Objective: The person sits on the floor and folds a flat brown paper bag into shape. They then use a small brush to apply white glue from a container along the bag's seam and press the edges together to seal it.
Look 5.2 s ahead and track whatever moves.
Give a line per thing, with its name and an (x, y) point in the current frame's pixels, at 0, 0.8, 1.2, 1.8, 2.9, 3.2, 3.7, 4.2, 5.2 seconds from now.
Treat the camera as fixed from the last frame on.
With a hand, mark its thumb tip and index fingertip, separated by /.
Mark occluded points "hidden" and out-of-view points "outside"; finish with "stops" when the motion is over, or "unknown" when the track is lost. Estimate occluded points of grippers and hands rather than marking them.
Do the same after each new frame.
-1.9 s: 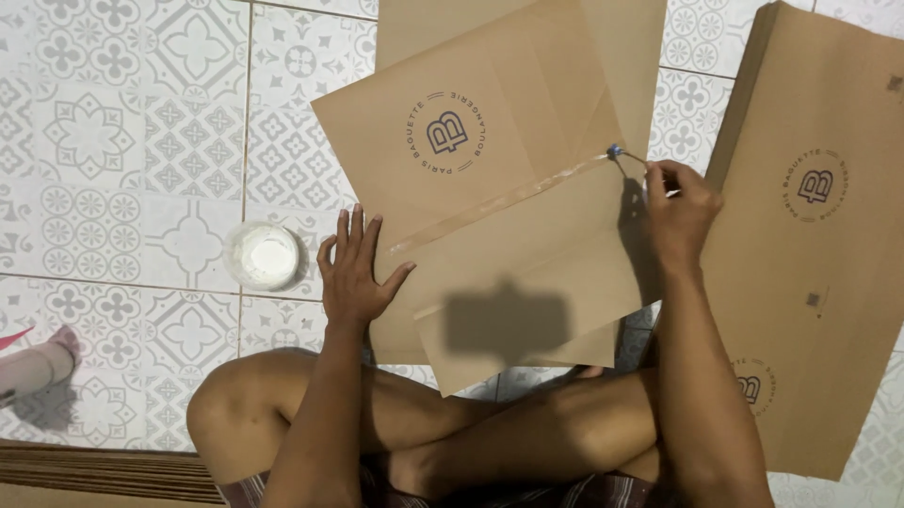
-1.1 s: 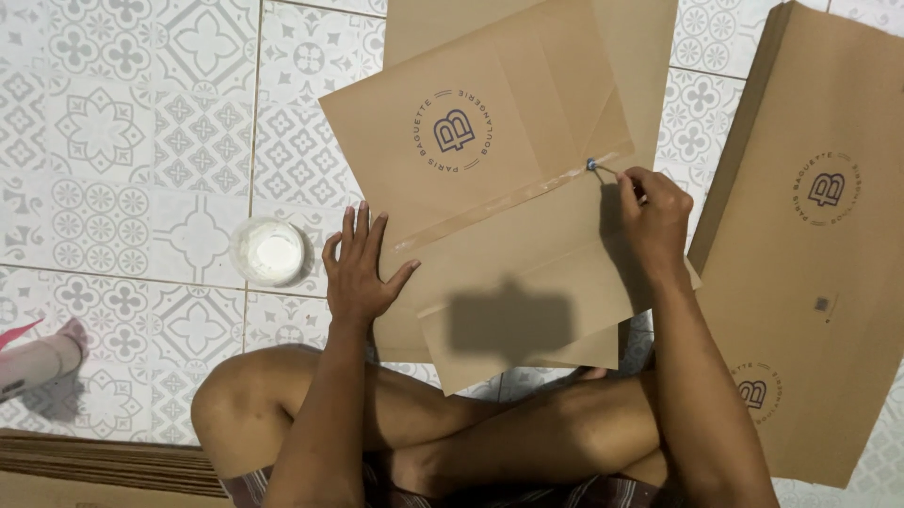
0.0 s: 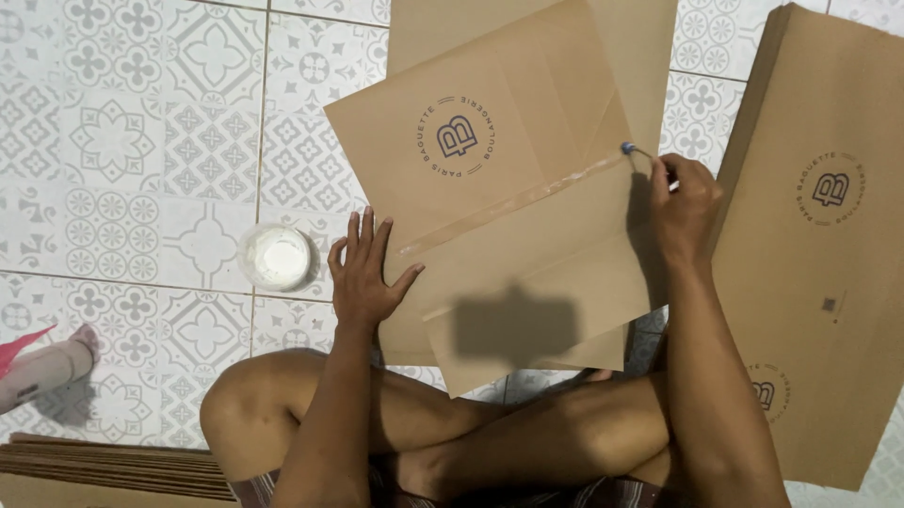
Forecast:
small blue-headed glue brush: (651, 159) (628, 173) (555, 222) (466, 253) (455, 253) (459, 251) (461, 250) (473, 247) (460, 251)
right hand: (659, 160)/(661, 160) (638, 176)/(641, 173) (567, 224)/(570, 225) (478, 258)/(480, 256) (460, 261)/(458, 249) (461, 264)/(460, 256) (471, 263)/(464, 254) (480, 259)/(473, 248) (466, 259)/(464, 261)

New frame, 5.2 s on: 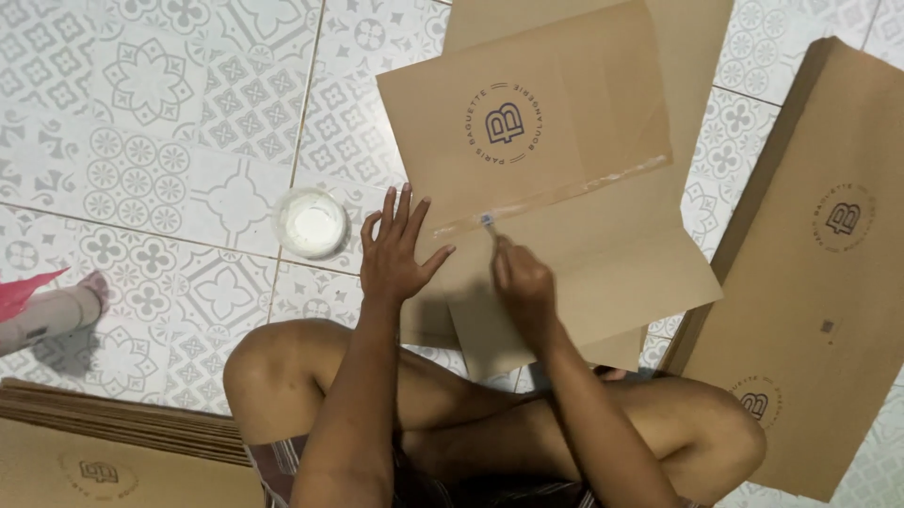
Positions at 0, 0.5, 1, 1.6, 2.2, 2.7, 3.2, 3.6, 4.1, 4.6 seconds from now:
small blue-headed glue brush: (497, 237) (534, 221) (600, 206) (336, 219) (329, 213) (455, 218) (610, 201) (600, 201) (631, 194) (578, 207)
left hand: (455, 248)/(428, 200) (456, 248)/(427, 202) (455, 247)/(427, 200) (422, 234)/(412, 196) (407, 232)/(401, 204) (450, 253)/(428, 198) (455, 248)/(425, 197) stops
right hand: (502, 245)/(499, 247) (537, 230)/(537, 221) (607, 208)/(605, 205) (340, 222)/(345, 218) (334, 214)/(336, 211) (464, 221)/(459, 221) (619, 206)/(620, 202) (607, 203)/(609, 202) (638, 196)/(640, 196) (587, 211)/(587, 210)

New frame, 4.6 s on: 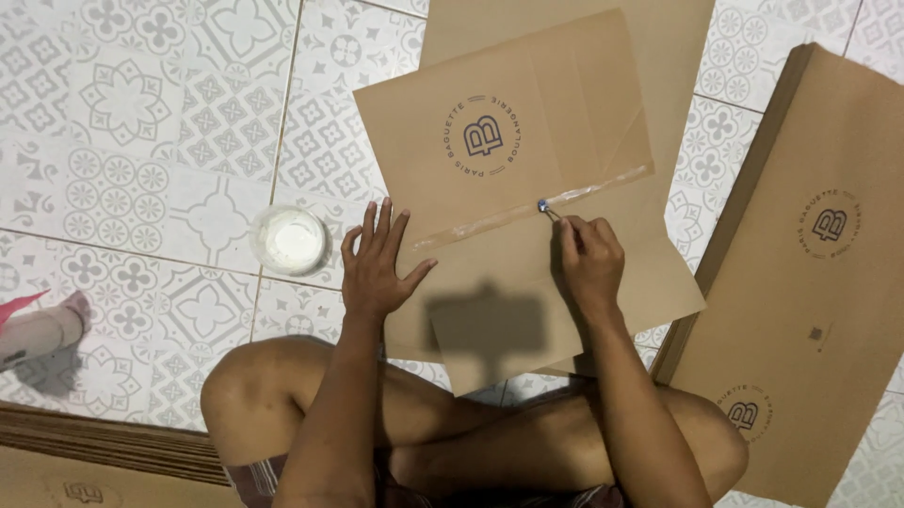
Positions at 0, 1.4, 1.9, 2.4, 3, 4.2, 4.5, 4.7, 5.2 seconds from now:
small blue-headed glue brush: (559, 220) (610, 201) (636, 191) (644, 188) (660, 183) (674, 176) (673, 174) (676, 174) (652, 183)
right hand: (568, 224)/(568, 222) (620, 207)/(619, 209) (645, 194)/(646, 194) (653, 193)/(652, 193) (670, 186)/(669, 186) (674, 178)/(674, 179) (679, 177)/(679, 178) (681, 176)/(682, 177) (648, 186)/(652, 186)

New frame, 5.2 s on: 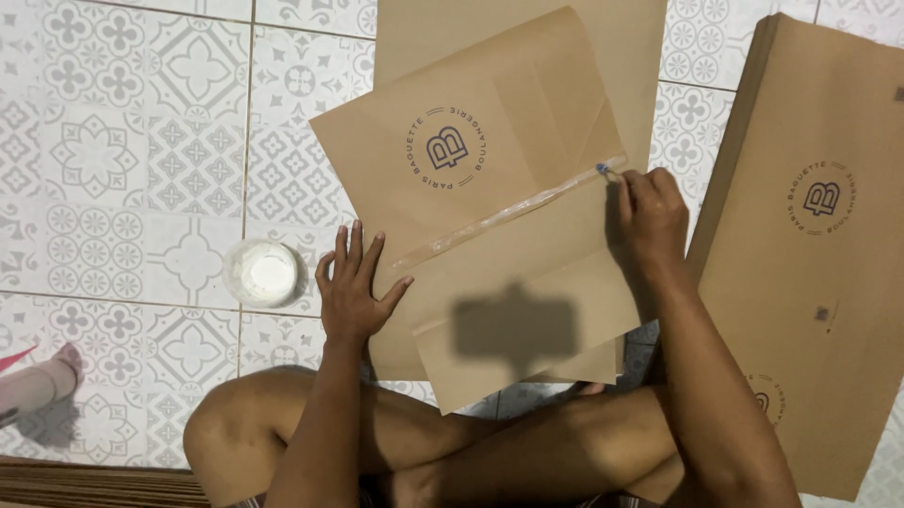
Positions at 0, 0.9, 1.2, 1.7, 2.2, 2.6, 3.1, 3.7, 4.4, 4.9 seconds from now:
small blue-headed glue brush: (621, 176) (622, 173) (625, 177) (587, 193) (616, 177) (634, 170) (643, 168) (568, 203) (638, 168) (650, 159)
right hand: (618, 180)/(622, 179) (625, 175)/(628, 175) (633, 179)/(636, 177) (584, 195)/(588, 196) (614, 179)/(619, 179) (643, 173)/(644, 172) (649, 171)/(652, 170) (568, 204)/(571, 203) (646, 169)/(646, 170) (659, 162)/(658, 163)

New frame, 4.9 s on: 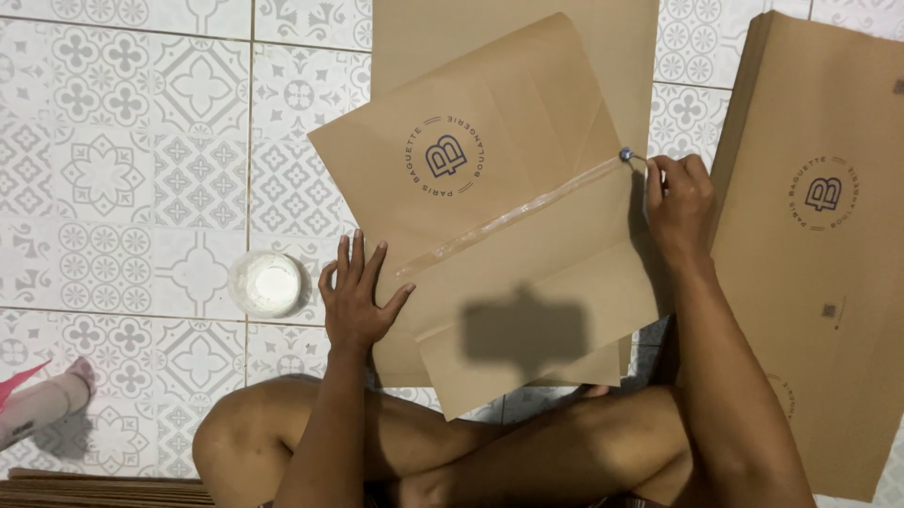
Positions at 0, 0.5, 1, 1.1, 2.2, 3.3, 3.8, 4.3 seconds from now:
small blue-headed glue brush: (646, 161) (561, 205) (596, 182) (571, 199) (616, 179) (533, 213) (547, 209) (607, 184)
right hand: (655, 164)/(654, 165) (561, 209)/(562, 209) (603, 187)/(604, 184) (573, 200)/(575, 200) (620, 181)/(625, 180) (533, 217)/(537, 214) (549, 212)/(553, 210) (613, 186)/(617, 186)

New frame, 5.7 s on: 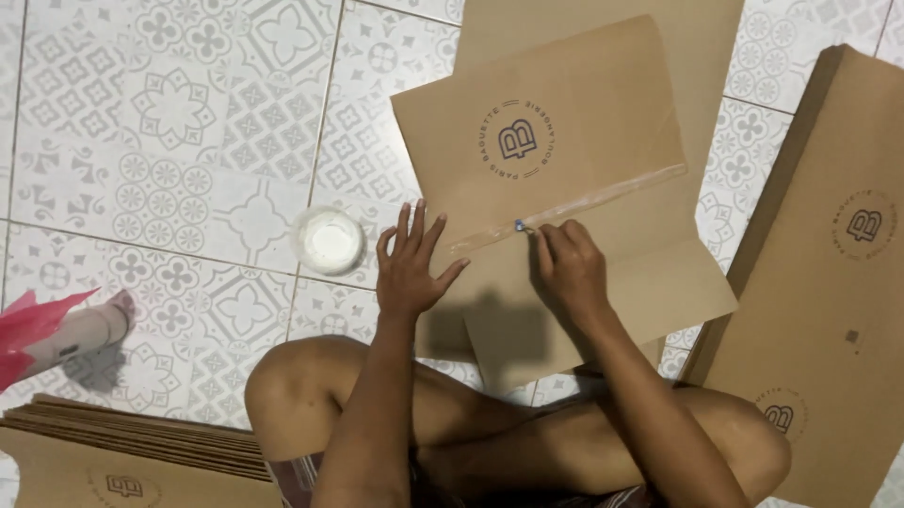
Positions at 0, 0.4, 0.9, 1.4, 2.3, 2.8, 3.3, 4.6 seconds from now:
small blue-headed glue brush: (537, 230) (486, 244) (514, 239) (536, 228) (477, 249) (499, 242) (483, 246) (480, 250)
right hand: (539, 232)/(540, 233) (488, 244)/(490, 245) (515, 242)/(517, 242) (540, 230)/(541, 230) (482, 252)/(483, 252) (504, 243)/(506, 244) (489, 246)/(489, 245) (484, 254)/(485, 255)

